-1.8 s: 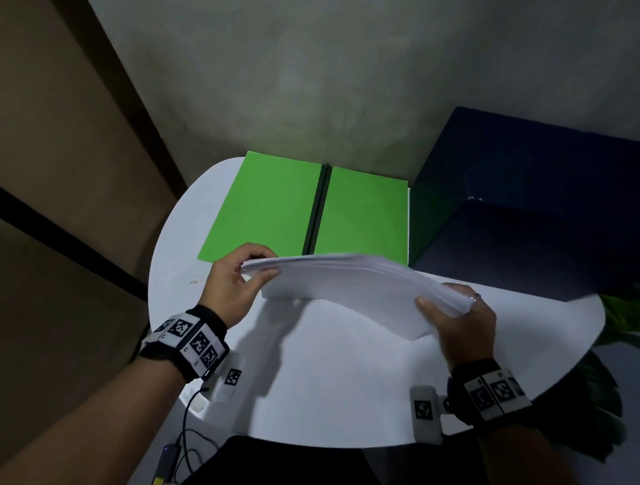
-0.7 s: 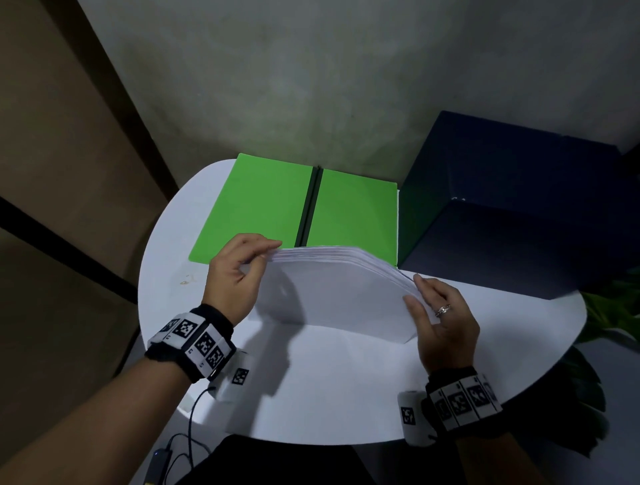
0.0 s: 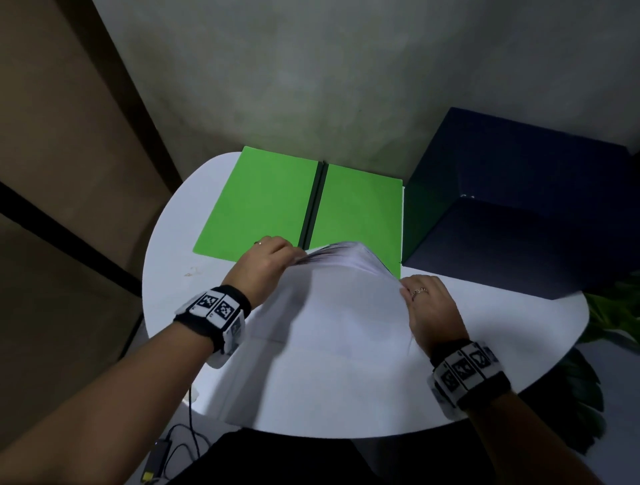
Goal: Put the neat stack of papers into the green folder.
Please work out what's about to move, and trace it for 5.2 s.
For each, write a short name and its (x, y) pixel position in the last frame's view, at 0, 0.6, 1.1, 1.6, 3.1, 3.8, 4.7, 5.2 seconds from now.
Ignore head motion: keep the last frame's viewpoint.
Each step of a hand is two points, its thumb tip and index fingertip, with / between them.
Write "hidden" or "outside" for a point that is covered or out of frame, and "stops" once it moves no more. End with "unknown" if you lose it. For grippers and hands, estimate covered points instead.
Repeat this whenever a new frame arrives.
stack of white papers: (335, 298) (355, 265) (339, 270) (350, 263) (339, 273) (386, 236) (367, 253) (366, 248)
left hand: (292, 260)/(300, 250) (279, 230)/(276, 219) (265, 254)/(266, 242) (282, 258)/(273, 247) (282, 237)/(284, 217) (328, 227)/(324, 222) (297, 176)/(311, 188) (333, 208)/(303, 178)
right hand: (412, 295)/(403, 285) (436, 251)/(441, 234) (396, 284)/(408, 264) (401, 284)/(414, 280) (411, 283)/(411, 262) (427, 242)/(519, 208) (450, 233)/(443, 219) (392, 255)/(412, 244)

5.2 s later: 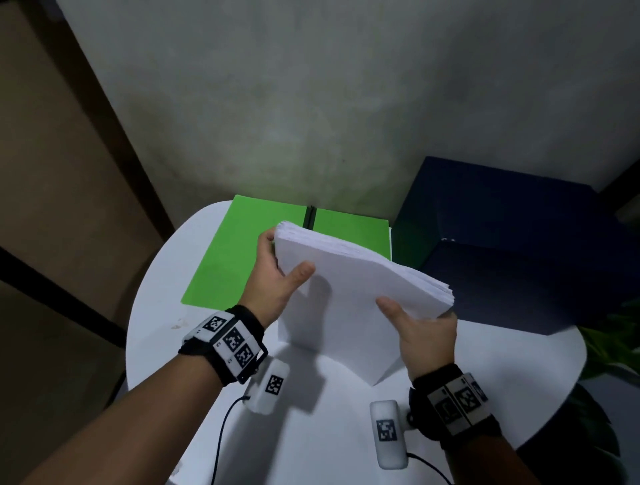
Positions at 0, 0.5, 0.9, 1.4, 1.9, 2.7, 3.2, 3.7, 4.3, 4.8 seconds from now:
stack of white papers: (352, 297) (346, 274) (347, 291) (333, 334) (325, 328) (330, 341) (327, 280) (331, 295) (340, 304) (341, 306)
left hand: (315, 262)/(288, 229) (301, 250)/(294, 244) (263, 283)/(257, 269) (269, 324)/(248, 326) (239, 286)/(244, 281) (273, 317)/(272, 299) (267, 229)/(220, 166) (293, 303)/(276, 277) (292, 290)/(285, 268) (302, 302)/(295, 281)
right hand: (379, 302)/(397, 290) (391, 286)/(468, 263) (406, 313)/(420, 308) (383, 354)/(404, 337) (409, 327)/(404, 321) (384, 351)/(389, 327) (366, 286)/(372, 273) (358, 330)/(370, 315) (367, 322)/(388, 297) (366, 324)/(384, 309)

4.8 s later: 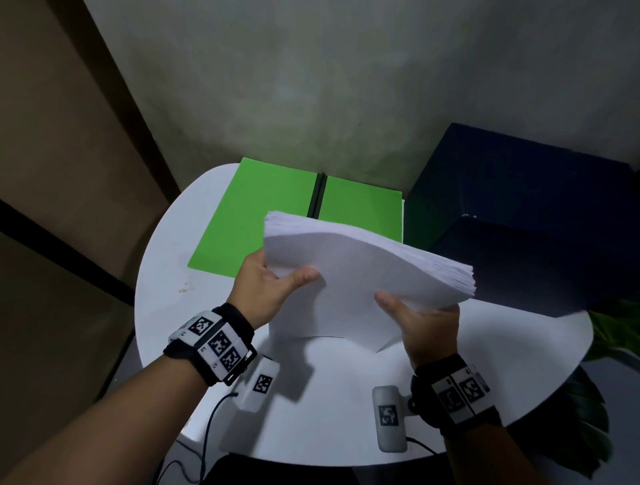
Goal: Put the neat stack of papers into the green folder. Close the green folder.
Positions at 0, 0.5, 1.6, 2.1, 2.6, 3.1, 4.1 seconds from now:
stack of white papers: (352, 280) (336, 293) (344, 305) (366, 303) (350, 296) (315, 321) hidden
green folder with black spine: (285, 198) (285, 198) (285, 198) (240, 195) (171, 280) hidden (311, 330)
left hand: (313, 274)/(305, 252) (304, 276)/(292, 266) (254, 252)/(233, 241) (241, 260)/(198, 231) (193, 237)/(197, 199) (197, 264)/(194, 240) (354, 354)/(344, 330)
right hand: (377, 299)/(396, 285) (360, 296)/(374, 284) (372, 300)/(378, 291) (389, 301)/(395, 292) (384, 291)/(396, 285) (345, 315)/(370, 321) (383, 301)/(366, 306)

